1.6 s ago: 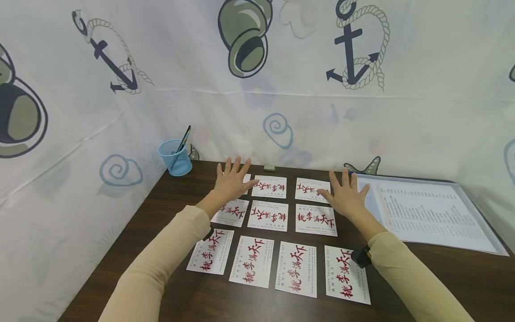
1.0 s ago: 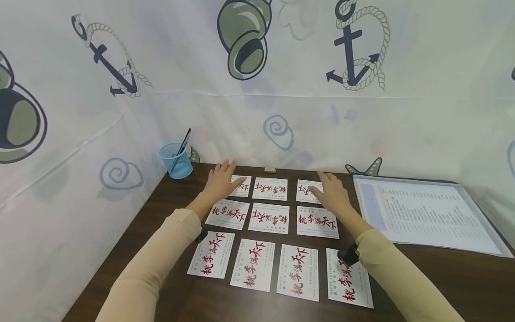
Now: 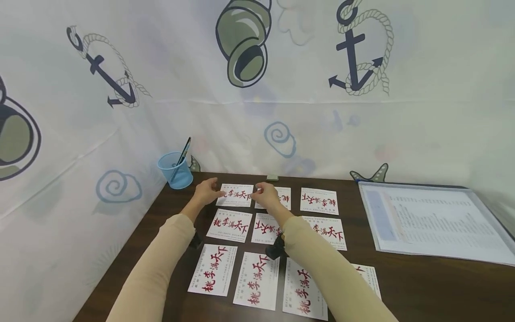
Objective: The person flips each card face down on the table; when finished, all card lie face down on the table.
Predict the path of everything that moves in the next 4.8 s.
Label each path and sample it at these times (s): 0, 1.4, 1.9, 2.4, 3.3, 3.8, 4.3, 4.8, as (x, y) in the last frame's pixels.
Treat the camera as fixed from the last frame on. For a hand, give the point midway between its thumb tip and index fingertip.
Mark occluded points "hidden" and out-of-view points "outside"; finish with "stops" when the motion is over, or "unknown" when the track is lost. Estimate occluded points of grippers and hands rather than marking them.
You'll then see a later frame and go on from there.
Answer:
white card with red calligraphy: (235, 195) (234, 194) (234, 195) (234, 194) (232, 191) (233, 188) (231, 181) (231, 172)
left hand: (213, 185) (215, 189) (216, 190) (215, 189) (213, 185) (214, 180) (213, 174) (219, 167)
right hand: (246, 190) (243, 191) (243, 191) (243, 192) (242, 184) (245, 183) (229, 185) (225, 183)

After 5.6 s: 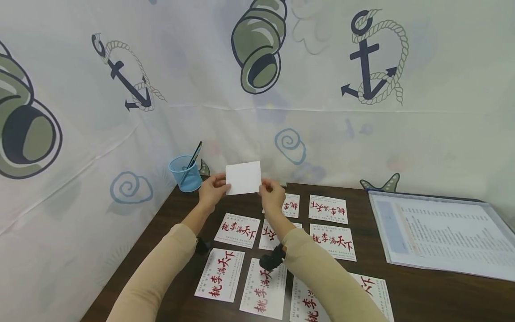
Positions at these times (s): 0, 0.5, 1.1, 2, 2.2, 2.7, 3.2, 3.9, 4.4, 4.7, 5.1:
white card with red calligraphy: (243, 178) (238, 192) (237, 199) stops
left hand: (222, 180) (217, 190) (217, 196) (218, 197) (218, 197) (239, 189) (260, 193) stops
right hand: (254, 183) (247, 196) (246, 204) (247, 204) (249, 200) (287, 191) (290, 197) stops

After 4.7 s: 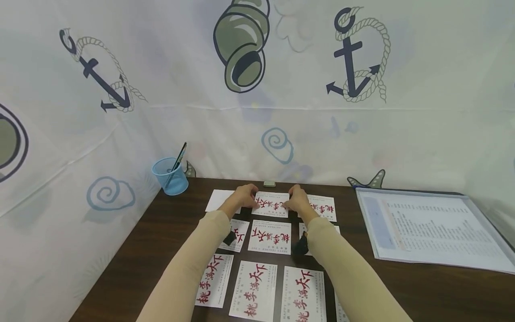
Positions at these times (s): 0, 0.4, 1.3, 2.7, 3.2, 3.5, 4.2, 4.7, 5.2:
white card with red calligraphy: (270, 204) (271, 204) (274, 200) (270, 176) (269, 191) (267, 199) (267, 204) stops
left hand: (251, 198) (251, 197) (251, 188) (245, 174) (246, 190) (245, 198) (245, 203) (246, 203) (260, 194)
right hand: (279, 198) (280, 197) (282, 191) (280, 181) (279, 193) (277, 200) (276, 206) (277, 206) (298, 192)

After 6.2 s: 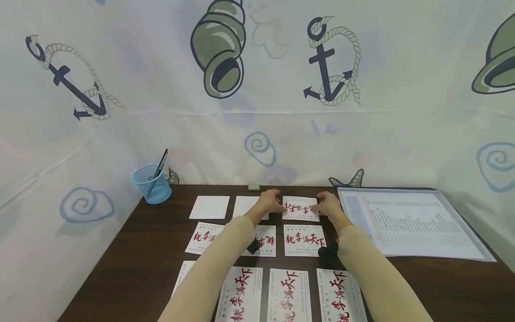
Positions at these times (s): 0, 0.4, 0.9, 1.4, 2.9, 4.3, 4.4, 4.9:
white card with red calligraphy: (300, 208) (301, 208) (301, 208) (301, 208) (291, 185) (298, 206) stops
left hand: (277, 200) (278, 201) (279, 202) (279, 200) (283, 175) (275, 205) stops
right hand: (308, 202) (308, 203) (308, 203) (309, 198) (288, 190) (308, 206) stops

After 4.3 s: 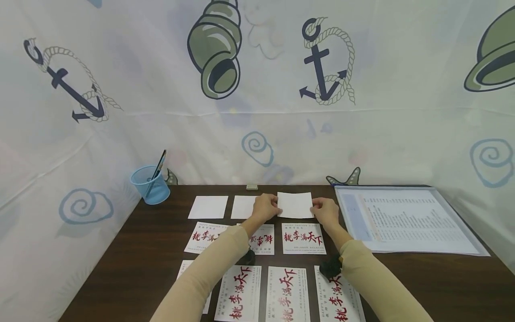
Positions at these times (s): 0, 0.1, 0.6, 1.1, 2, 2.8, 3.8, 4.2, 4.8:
white card with red calligraphy: (206, 237) (206, 237) (206, 237) (206, 237) (206, 237) (210, 238) (209, 239) (216, 227) (225, 202)
left hand: (273, 204) (273, 205) (273, 207) (273, 209) (197, 220) (192, 229) (188, 223) (195, 212) (205, 198)
right hand: (306, 205) (305, 205) (305, 207) (306, 206) (229, 222) (221, 233) (223, 229) (229, 216) (212, 216)

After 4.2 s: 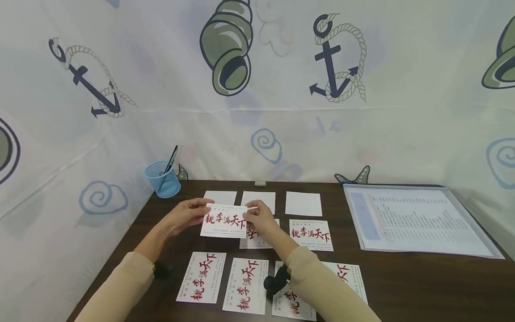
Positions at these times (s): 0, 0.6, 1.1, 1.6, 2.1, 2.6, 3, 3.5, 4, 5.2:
white card with red calligraphy: (224, 221) (234, 197) (230, 199) (229, 196) (215, 216) (209, 228) stops
left hand: (205, 206) (214, 193) (221, 184) (205, 196) (193, 213) (188, 224) (187, 227) (187, 227) (187, 227) (238, 227)
right hand: (238, 211) (221, 210) (232, 200) (241, 200) (227, 218) (221, 230) (219, 233) (219, 235) (219, 241) (268, 223)

